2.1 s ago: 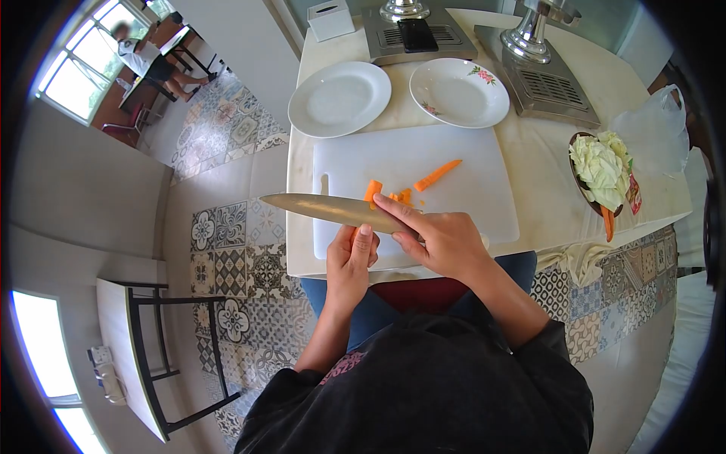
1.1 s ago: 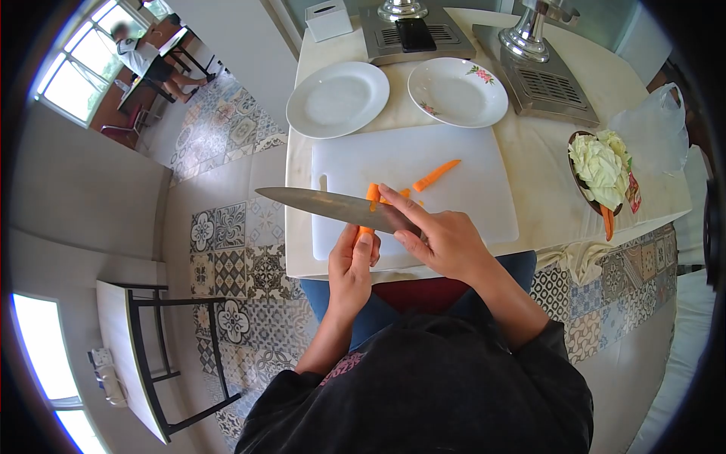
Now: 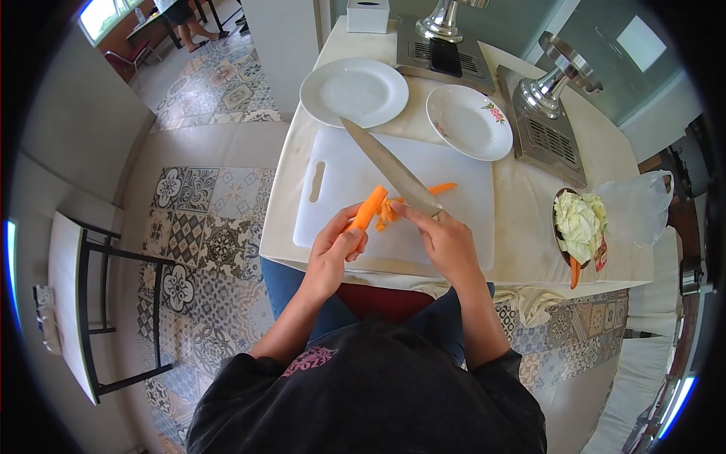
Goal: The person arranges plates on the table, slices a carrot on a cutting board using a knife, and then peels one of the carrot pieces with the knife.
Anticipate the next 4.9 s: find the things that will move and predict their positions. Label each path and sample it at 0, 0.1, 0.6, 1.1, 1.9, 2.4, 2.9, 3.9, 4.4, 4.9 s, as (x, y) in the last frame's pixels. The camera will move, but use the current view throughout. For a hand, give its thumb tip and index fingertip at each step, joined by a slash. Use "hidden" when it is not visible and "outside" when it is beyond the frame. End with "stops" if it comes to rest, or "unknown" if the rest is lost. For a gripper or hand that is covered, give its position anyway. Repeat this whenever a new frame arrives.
large kitchen knife: (399, 177) (398, 180) (418, 163) (363, 209) (393, 174) (383, 185) (357, 209) (405, 179) (395, 189) (399, 187)
thick carrot piece: (363, 217) (363, 212) (362, 211) (371, 220) (362, 223) (360, 224) (368, 230) (357, 225) (378, 226) (367, 225)
left hand: (355, 226)/(369, 207) (354, 220)/(369, 201) (360, 222)/(365, 200) (364, 227)/(376, 224) (353, 221)/(368, 209) (352, 218)/(369, 203) (364, 226)/(376, 209) (350, 218)/(368, 205) (386, 236)/(387, 193) (374, 228)/(378, 207)
right hand: (424, 229)/(402, 206) (424, 230)/(402, 210) (427, 209)/(432, 176) (397, 244)/(402, 187) (414, 215)/(407, 183) (408, 227)/(413, 183) (391, 247)/(398, 194) (417, 222)/(403, 197) (419, 227)/(428, 181) (419, 225)/(435, 180)

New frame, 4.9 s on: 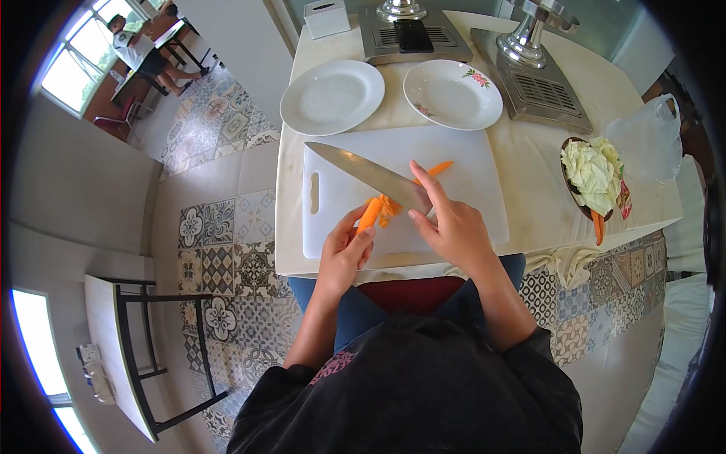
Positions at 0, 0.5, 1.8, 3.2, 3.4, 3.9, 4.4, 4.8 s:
large kitchen knife: (385, 182) (354, 210) (392, 176) (385, 154) (384, 150) (379, 149) (383, 148) (374, 158)
thick carrot piece: (364, 226) (365, 232) (349, 224) (330, 208) (334, 208) (336, 212) (362, 220) (352, 221)
left hand: (370, 228)/(372, 205) (343, 217)/(378, 221) (336, 213)/(362, 214) (329, 210)/(323, 201) (332, 210)/(323, 205) (336, 213)/(325, 212) (345, 219)/(354, 210) (339, 239)/(363, 195)
right hand: (415, 214)/(419, 164) (390, 239)/(391, 187) (418, 213)/(398, 199) (391, 199)/(391, 194) (393, 193)/(387, 187) (386, 193)/(377, 188) (379, 188)/(374, 188) (395, 201)/(393, 155)

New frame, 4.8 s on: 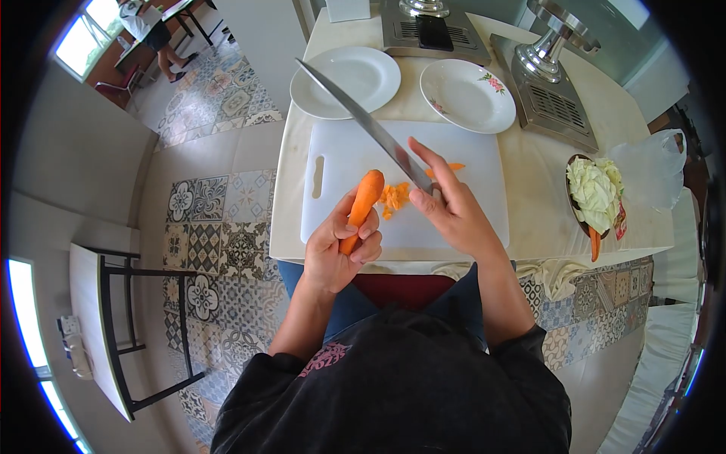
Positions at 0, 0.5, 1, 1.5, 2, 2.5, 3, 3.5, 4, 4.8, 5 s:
large kitchen knife: (391, 148) (351, 212) (376, 165) (395, 164) (348, 216) (349, 213) (384, 171) (374, 180) (349, 217) (371, 174) (393, 169)
left hand: (347, 227)/(374, 184) (360, 228)/(363, 177) (369, 223)/(377, 190) (337, 205)/(364, 191) (345, 218)/(366, 207) (352, 227)/(370, 189) (335, 206)/(366, 194) (354, 228)/(365, 193) (355, 230)/(365, 186) (346, 204)/(368, 197) (323, 198)/(362, 191)
right hand: (409, 194)/(411, 147) (390, 240)/(387, 182) (407, 199)/(399, 160) (415, 201)/(399, 174) (388, 243)/(383, 187) (389, 240)/(378, 190) (416, 208)/(391, 187) (408, 215)/(409, 173) (386, 241)/(380, 188) (399, 203)/(387, 173) (416, 205)/(397, 183)

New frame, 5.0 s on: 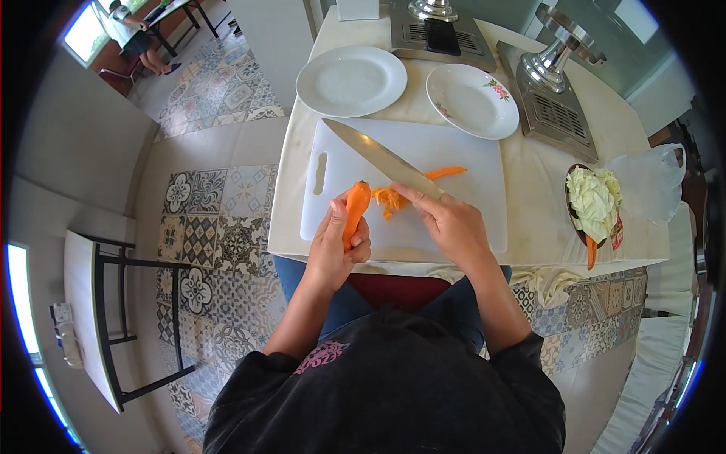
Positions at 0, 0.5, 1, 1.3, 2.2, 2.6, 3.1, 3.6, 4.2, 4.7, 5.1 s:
large kitchen knife: (397, 169) (361, 204) (355, 213) (358, 205) (405, 156) (357, 227) (362, 204) (354, 234) (387, 177) (397, 170) (392, 183)
thick carrot piece: (354, 213) (361, 215) (365, 215) (362, 215) (359, 216) (366, 212) (369, 225) (369, 221) (365, 220) (369, 221) (380, 227)
left hand: (327, 195)/(365, 189) (351, 206)/(368, 183) (361, 223)/(371, 186) (358, 212)/(369, 195) (354, 221)/(367, 189) (360, 261)/(369, 187) (381, 247)/(380, 196) (368, 259)/(378, 193) (363, 257)/(375, 195) (363, 255)/(374, 192) (362, 245)/(390, 183)
right hand: (418, 206)/(401, 183) (396, 234)/(391, 183) (394, 241)/(388, 189) (389, 233)/(382, 191) (426, 202)/(432, 163) (399, 255)/(391, 204) (401, 232)/(394, 189) (394, 255)/(387, 202) (417, 209)/(401, 183) (425, 206)/(420, 164) (422, 210)/(428, 162)

